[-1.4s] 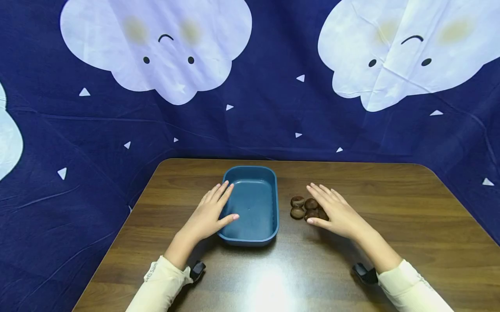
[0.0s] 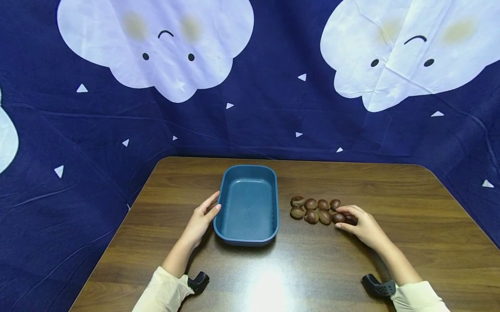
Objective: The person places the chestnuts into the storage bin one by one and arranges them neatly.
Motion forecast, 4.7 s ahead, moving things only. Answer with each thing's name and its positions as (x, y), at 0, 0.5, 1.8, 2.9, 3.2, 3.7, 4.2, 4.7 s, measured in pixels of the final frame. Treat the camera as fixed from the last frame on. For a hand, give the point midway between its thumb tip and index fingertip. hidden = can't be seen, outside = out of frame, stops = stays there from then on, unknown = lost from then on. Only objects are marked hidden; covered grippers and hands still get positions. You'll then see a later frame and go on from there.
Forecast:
brown chestnut: (339, 218) (339, 218) (312, 189) (240, 208) (238, 215) (238, 223) stops
right hand: (338, 218) (338, 217) (310, 190) (238, 211) (235, 219) (236, 227) (234, 226) (235, 210)

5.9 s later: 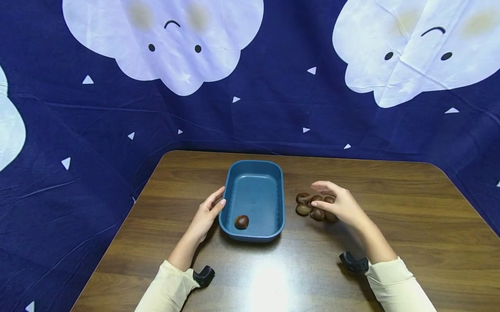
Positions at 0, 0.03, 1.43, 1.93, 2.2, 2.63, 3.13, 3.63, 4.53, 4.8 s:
brown chestnut: (331, 216) (331, 216) (331, 214) (329, 207) (323, 200) (307, 189) (276, 185) (250, 193) (244, 205) (243, 206)
right hand: (313, 195) (315, 195) (329, 214) (328, 207) (323, 201) (305, 191) (273, 187) (246, 196) (241, 208) (241, 208)

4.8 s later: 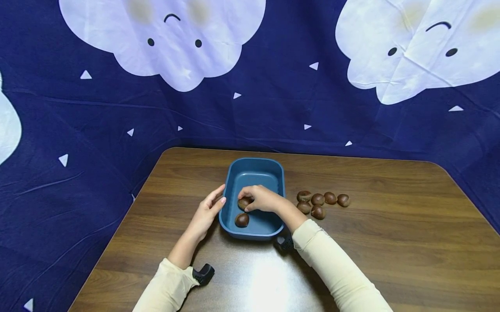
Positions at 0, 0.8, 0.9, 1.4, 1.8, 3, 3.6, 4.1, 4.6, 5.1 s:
brown chestnut: (318, 212) (318, 212) (318, 212) hidden hidden (317, 211) (318, 209) (310, 194) (284, 184) (260, 183)
right hand: (242, 205) (240, 192) (241, 191) (265, 189) (294, 193) (317, 212) (318, 207) (309, 194) (283, 183) (258, 184)

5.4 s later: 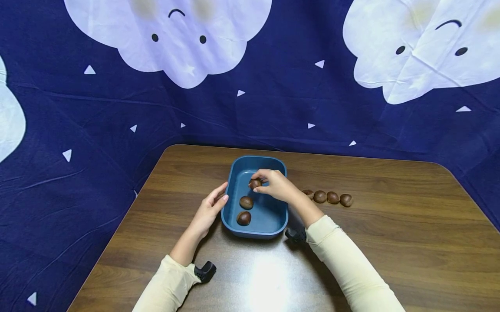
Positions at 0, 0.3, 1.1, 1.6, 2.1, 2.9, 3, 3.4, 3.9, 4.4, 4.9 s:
brown chestnut: (306, 207) (306, 207) (306, 207) (306, 207) (306, 207) (306, 207) (306, 207) (306, 207) (305, 206) (304, 199) (289, 183)
right hand: (253, 185) (249, 187) (247, 191) (247, 187) (253, 181) (294, 191) (297, 195) (304, 203) (304, 207) (302, 200) (287, 184)

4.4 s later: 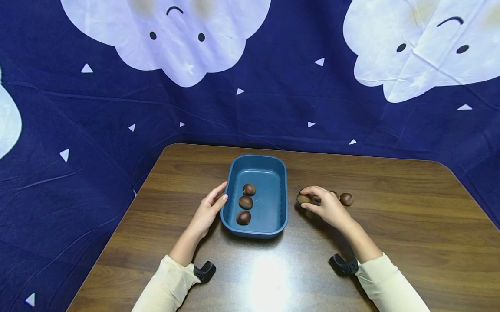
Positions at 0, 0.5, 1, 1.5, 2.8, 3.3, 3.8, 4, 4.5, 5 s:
brown chestnut: (304, 198) (289, 183) (267, 176) (255, 175) (250, 178) stops
right hand: (302, 200) (287, 183) (265, 177) (252, 175) (251, 175) (253, 172) (278, 178) (291, 181) (330, 189) (345, 197)

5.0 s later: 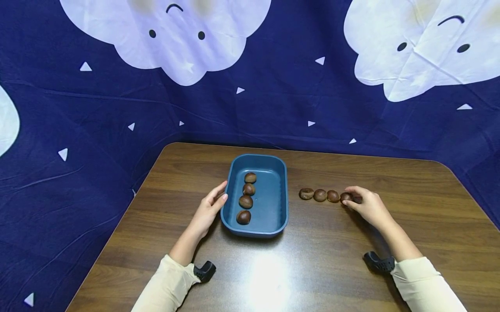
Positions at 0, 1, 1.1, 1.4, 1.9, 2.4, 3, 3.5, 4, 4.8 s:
brown chestnut: (346, 198) (338, 187) (334, 186) (312, 183) (273, 192) (258, 206) (260, 216) stops
right hand: (345, 197) (337, 188) (334, 187) (311, 185) (272, 195) (258, 211) (260, 219) (254, 212) (263, 195) (316, 187)

